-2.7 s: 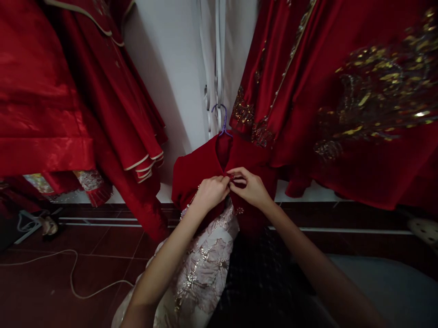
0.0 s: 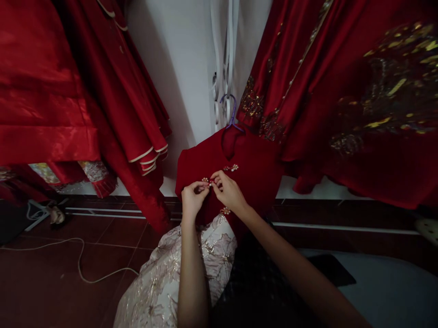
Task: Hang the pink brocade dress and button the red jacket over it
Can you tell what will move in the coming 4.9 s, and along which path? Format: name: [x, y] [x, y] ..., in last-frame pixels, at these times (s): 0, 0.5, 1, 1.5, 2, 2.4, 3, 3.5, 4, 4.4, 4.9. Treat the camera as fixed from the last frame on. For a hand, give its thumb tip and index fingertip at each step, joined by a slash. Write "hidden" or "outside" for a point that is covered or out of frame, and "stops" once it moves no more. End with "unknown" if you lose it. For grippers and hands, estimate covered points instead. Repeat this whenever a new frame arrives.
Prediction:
left hand: [209, 188]/[209, 185] [198, 211]/[199, 204] [208, 214]/[211, 206] [216, 210]/[219, 203] [219, 206]/[219, 202] [215, 204]/[218, 202] [210, 210]/[211, 205] [218, 210]/[216, 207] [218, 210]/[218, 206] [219, 207]/[217, 205] [213, 188]/[211, 190]
right hand: [216, 185]/[213, 180] [233, 214]/[232, 213] [232, 218]/[233, 212] [226, 203]/[231, 195] [222, 204]/[221, 197] [222, 203]/[220, 199] [238, 189]/[237, 186] [222, 212]/[225, 205] [222, 209]/[222, 205] [221, 208]/[224, 204] [232, 213]/[229, 207]

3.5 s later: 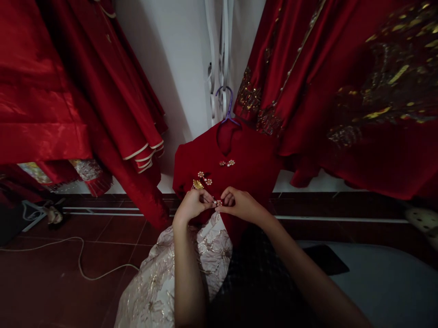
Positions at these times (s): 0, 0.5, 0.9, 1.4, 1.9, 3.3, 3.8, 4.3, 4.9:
red jacket with flower buttons: [225, 176] [225, 176] [225, 176] [226, 176] [227, 177] [236, 177] stops
left hand: [215, 207]/[213, 203] [216, 207]/[215, 202] [217, 203]/[214, 201] [210, 184]/[208, 186] [203, 178]/[203, 179] [234, 165]/[228, 163] [233, 170]/[232, 166] [233, 163]/[236, 165] [216, 158]/[214, 152]
right hand: [219, 208]/[222, 201] [220, 205]/[220, 201] [219, 204]/[222, 200] [229, 209]/[226, 203] [229, 216]/[226, 209] [259, 224]/[252, 217] [261, 212]/[251, 209] [251, 203]/[242, 197] [225, 143]/[245, 137]

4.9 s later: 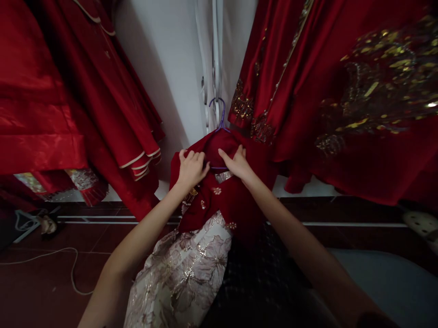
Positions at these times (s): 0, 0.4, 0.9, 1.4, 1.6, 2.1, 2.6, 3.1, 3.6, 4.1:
red jacket with flower buttons: [222, 186] [223, 157] [219, 156] [174, 207] [171, 209] [175, 217] stops
pink brocade dress: [183, 273] [183, 273] [197, 249] [197, 247] [199, 247] stops
left hand: [210, 165]/[208, 159] [183, 161]/[175, 147] unknown
right hand: [219, 150]/[238, 144] [241, 155]/[248, 145] [248, 153]/[263, 155] [270, 149]/[264, 150] [282, 164]/[277, 165] [279, 174]/[274, 170] [268, 169]/[264, 165] [285, 161]/[284, 159] [289, 161]/[288, 159] [284, 156]/[281, 154]

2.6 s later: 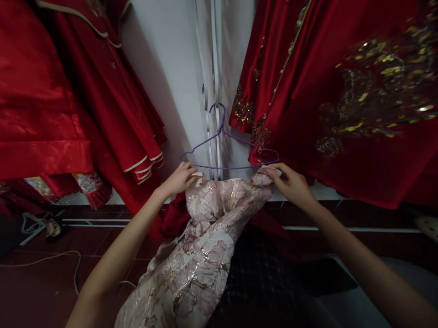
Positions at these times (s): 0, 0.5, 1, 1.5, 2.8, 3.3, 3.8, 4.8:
left hand: [200, 178]/[200, 178] [223, 189]/[229, 187] [223, 192]/[229, 191] [227, 190]/[232, 189] [234, 188]/[239, 186] unknown
right hand: [269, 172]/[265, 169] [286, 165]/[285, 163] [291, 165]/[289, 163] [285, 160]/[283, 158] [263, 148]/[260, 146] [264, 144]/[263, 143] [264, 144]/[262, 144] [260, 148]/[259, 149]

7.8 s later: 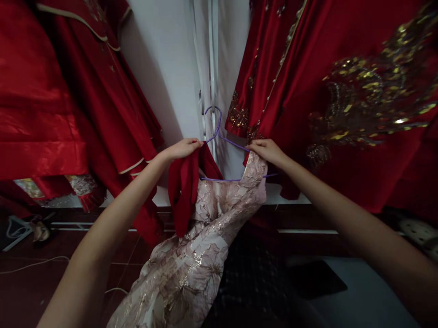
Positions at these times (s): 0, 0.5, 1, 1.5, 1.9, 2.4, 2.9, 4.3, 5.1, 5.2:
red jacket with flower buttons: [185, 187] [183, 177] [192, 176] [213, 167] [220, 167] [215, 175] [219, 180] stops
pink brocade dress: [198, 248] [185, 273] stops
left hand: [205, 144]/[202, 150] [197, 145]/[200, 149] [202, 149]/[196, 157] [205, 147]/[200, 156] [206, 150]/[201, 158] [208, 161]/[203, 160] [218, 187]/[219, 181] [222, 185]/[222, 184] [226, 186]/[226, 185] [226, 192]/[230, 184]
right hand: [245, 148]/[254, 156] [218, 163]/[216, 175] [227, 160]/[228, 156] [287, 138]/[278, 137] [288, 156]/[277, 155] [232, 163]/[230, 160] [223, 184]/[224, 181] [227, 182]/[222, 173] [227, 184]/[221, 172] [227, 187]/[225, 172]

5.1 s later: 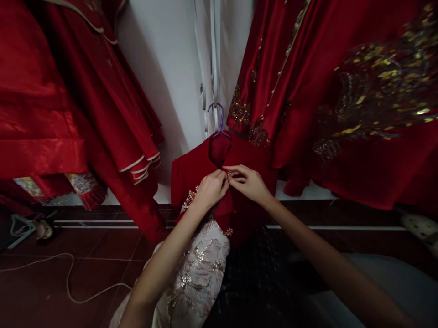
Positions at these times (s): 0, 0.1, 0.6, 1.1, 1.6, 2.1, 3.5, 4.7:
red jacket with flower buttons: [222, 175] [223, 175] [221, 180] [223, 180] [223, 181] [223, 181] [222, 186] [222, 186]
left hand: [229, 183]/[230, 182] [230, 188]/[233, 180] [203, 196]/[204, 191] [210, 198]/[201, 192] [205, 198]/[204, 189] [202, 195]/[203, 187] [196, 218]/[193, 211] [216, 219]/[215, 212]
right hand: [230, 181]/[224, 168] [231, 184]/[228, 168] [247, 196]/[252, 191] [216, 203]/[215, 186] [207, 196]/[209, 188] [207, 193]/[208, 181] [222, 228]/[223, 219] [220, 213]/[218, 211]

